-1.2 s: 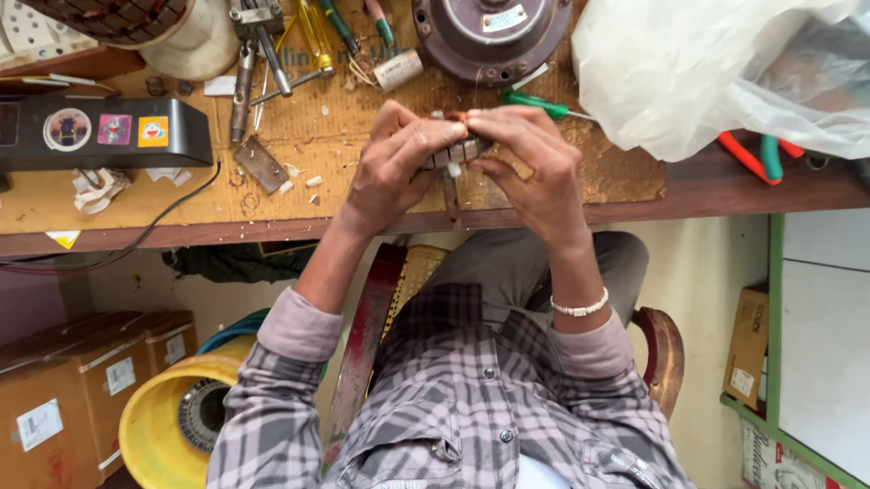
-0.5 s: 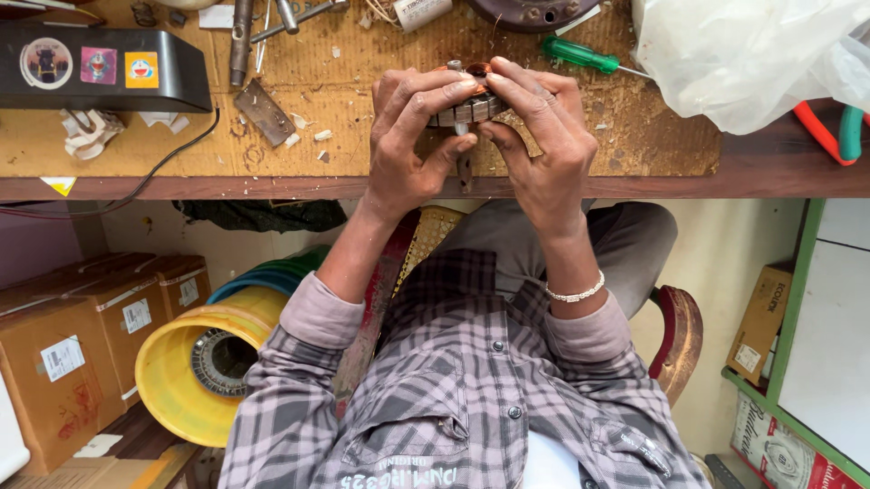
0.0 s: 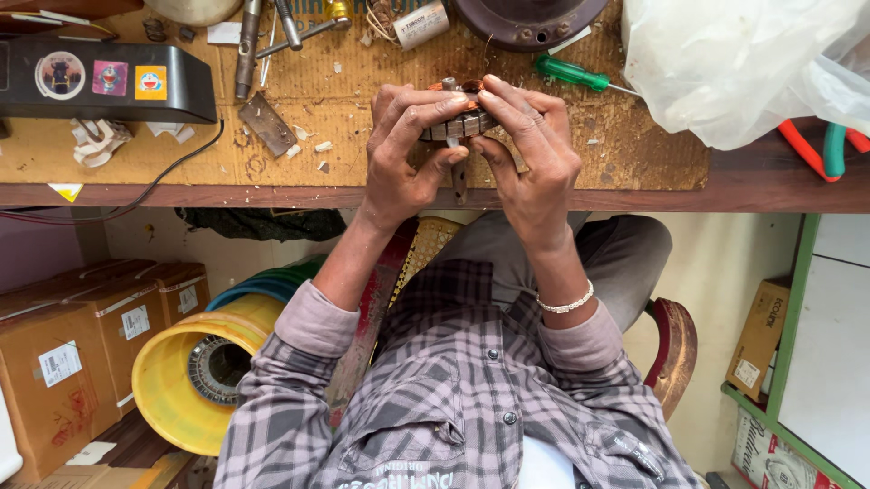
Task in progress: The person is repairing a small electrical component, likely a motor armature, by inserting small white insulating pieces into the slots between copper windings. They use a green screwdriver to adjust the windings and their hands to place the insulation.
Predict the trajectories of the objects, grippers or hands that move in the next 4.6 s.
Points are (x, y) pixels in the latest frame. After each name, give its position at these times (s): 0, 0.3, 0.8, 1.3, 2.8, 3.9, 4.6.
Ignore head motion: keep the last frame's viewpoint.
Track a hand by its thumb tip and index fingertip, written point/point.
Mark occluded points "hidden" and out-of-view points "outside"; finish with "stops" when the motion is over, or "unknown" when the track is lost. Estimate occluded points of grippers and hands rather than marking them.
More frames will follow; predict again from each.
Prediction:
left hand: (472, 156)/(461, 102) (471, 146)/(466, 102) (466, 157)/(470, 105) (474, 147)/(475, 98) (456, 128)/(460, 95) (449, 141)/(454, 111) (453, 151)/(451, 110)
right hand: (470, 136)/(483, 92) (471, 137)/(487, 94) (471, 139)/(492, 96) (473, 137)/(493, 95) (502, 160)/(490, 139) (496, 175)/(474, 156) (501, 168)/(465, 144)

